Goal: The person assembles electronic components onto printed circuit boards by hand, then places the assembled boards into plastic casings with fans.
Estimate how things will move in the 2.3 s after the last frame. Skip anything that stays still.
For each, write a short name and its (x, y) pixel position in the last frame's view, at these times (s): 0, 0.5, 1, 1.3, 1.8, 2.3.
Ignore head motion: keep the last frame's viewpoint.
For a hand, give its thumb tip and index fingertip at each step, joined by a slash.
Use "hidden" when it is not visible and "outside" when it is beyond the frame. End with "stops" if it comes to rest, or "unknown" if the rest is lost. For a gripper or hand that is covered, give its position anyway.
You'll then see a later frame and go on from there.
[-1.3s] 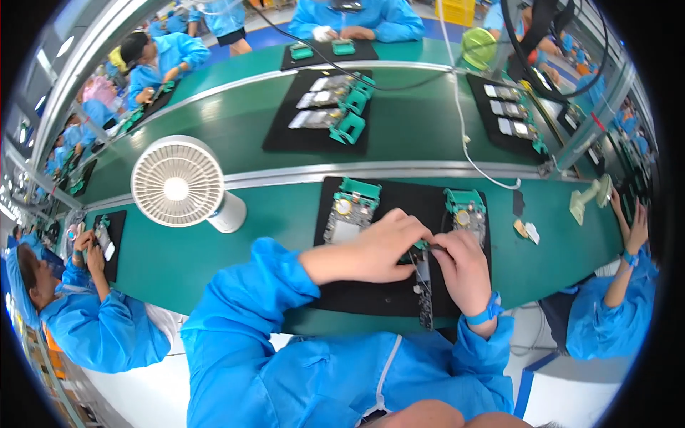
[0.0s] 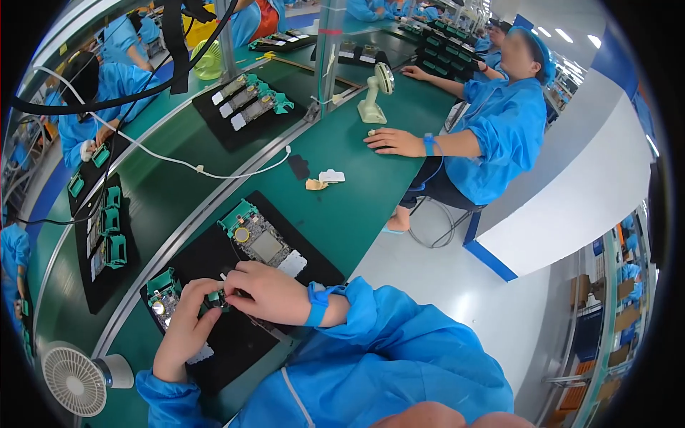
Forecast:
circuit board with green plastic bracket: (253, 315) (252, 314) (259, 308) (259, 301) (262, 310) (260, 307)
left hand: (218, 317)/(219, 290) (224, 311)/(224, 284) (235, 302)/(222, 281) (244, 316)/(223, 305) (249, 325)/(237, 277) (262, 332)/(239, 293)
right hand: (233, 301)/(233, 294) (230, 290)/(232, 283) (243, 284)/(251, 281) (243, 290)/(246, 275) (298, 235)/(280, 188) (295, 312)/(292, 306)

